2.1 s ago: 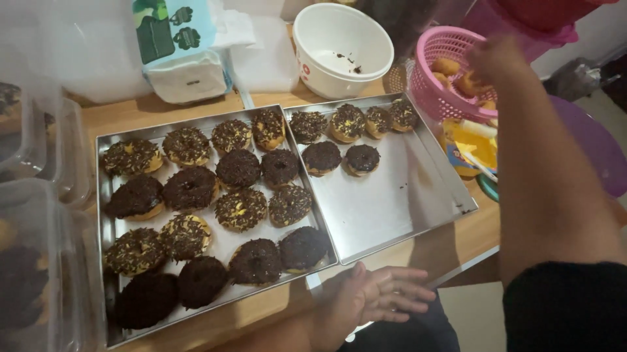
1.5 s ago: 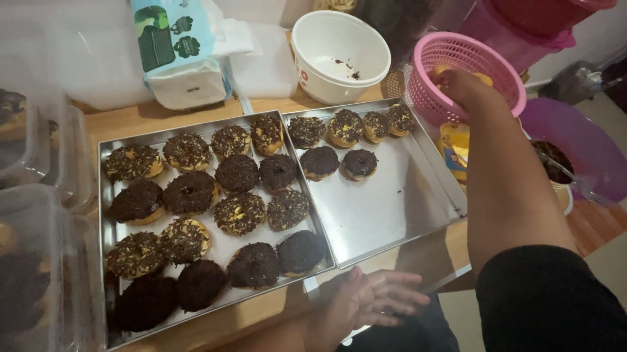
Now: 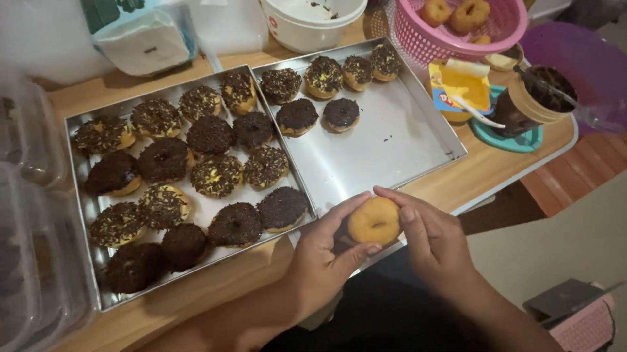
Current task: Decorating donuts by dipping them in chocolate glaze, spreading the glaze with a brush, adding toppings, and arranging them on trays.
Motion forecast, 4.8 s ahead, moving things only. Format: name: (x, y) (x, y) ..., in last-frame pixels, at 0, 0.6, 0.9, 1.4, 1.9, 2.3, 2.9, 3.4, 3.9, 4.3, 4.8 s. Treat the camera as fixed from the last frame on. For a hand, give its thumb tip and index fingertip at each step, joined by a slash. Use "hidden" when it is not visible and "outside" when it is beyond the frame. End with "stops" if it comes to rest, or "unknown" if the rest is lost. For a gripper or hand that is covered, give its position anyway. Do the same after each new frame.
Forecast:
plain ring donut being glazed with chocolate: (374, 221) (376, 226) (362, 215) (361, 216) (360, 221) (361, 227) (374, 212) (387, 219) (392, 223) stops
metal spreading knife: (560, 96) (560, 96) (560, 96) (583, 94) (581, 99) (580, 102) (601, 104) (512, 176) (437, 231) (443, 230) (438, 234)
left hand: (377, 246)/(367, 196) (368, 242)/(371, 202) (341, 216)/(364, 202) (336, 216)/(369, 206) (338, 219)/(363, 210) (344, 226)/(357, 218) (382, 227)/(369, 188) (395, 251)/(383, 199) (401, 256)/(389, 202) stops
right hand: (406, 210)/(381, 191) (519, 171)/(517, 154) outside (610, 106)/(600, 99) (604, 108)/(589, 92) (612, 109)/(599, 107) (620, 123)/(611, 123) (546, 189)/(538, 178) (483, 222)/(480, 223) (520, 226)/(506, 231) (495, 228)/(480, 233)

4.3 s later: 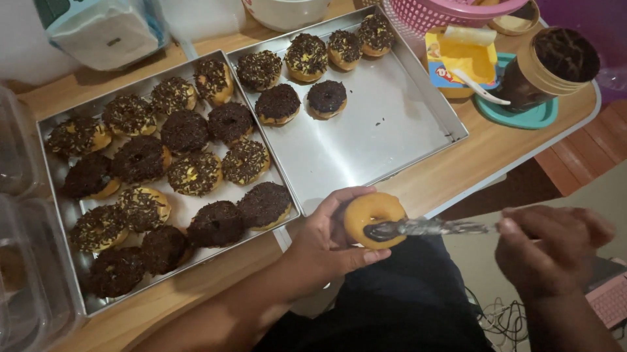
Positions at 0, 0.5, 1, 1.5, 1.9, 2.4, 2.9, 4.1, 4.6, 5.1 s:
metal spreading knife: (433, 228) (425, 235) (418, 224) (443, 210) (454, 211) (444, 216) (445, 222) (427, 221) stops
left hand: (383, 258)/(372, 196) (384, 259)/(372, 198) (386, 263)/(381, 200) (384, 261)/(384, 199) (375, 252)/(376, 190) (374, 250)/(375, 191) (378, 251)/(374, 191) (382, 260)/(376, 206) (377, 253)/(381, 208) (369, 246)/(387, 216)
right hand: (519, 222)/(504, 227) (490, 226)/(474, 232) (479, 216)/(469, 222) (490, 197)/(484, 212) (508, 200)/(501, 214) (510, 204)/(490, 218) (496, 203)/(486, 215) (458, 203)/(447, 214) (447, 211)/(451, 216) (463, 207)/(454, 213)

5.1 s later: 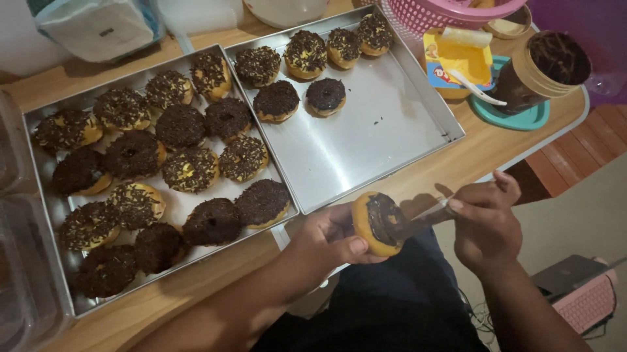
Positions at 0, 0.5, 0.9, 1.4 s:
plain ring donut being glazed with chocolate: (378, 224) (375, 212) stops
left hand: (370, 242)/(386, 212) (362, 228)/(378, 197) (365, 232)/(376, 195) (366, 228)/(371, 193)
right hand: (461, 203)/(453, 209) (462, 198)/(461, 212) (451, 200)/(456, 206) (450, 195)/(453, 201)

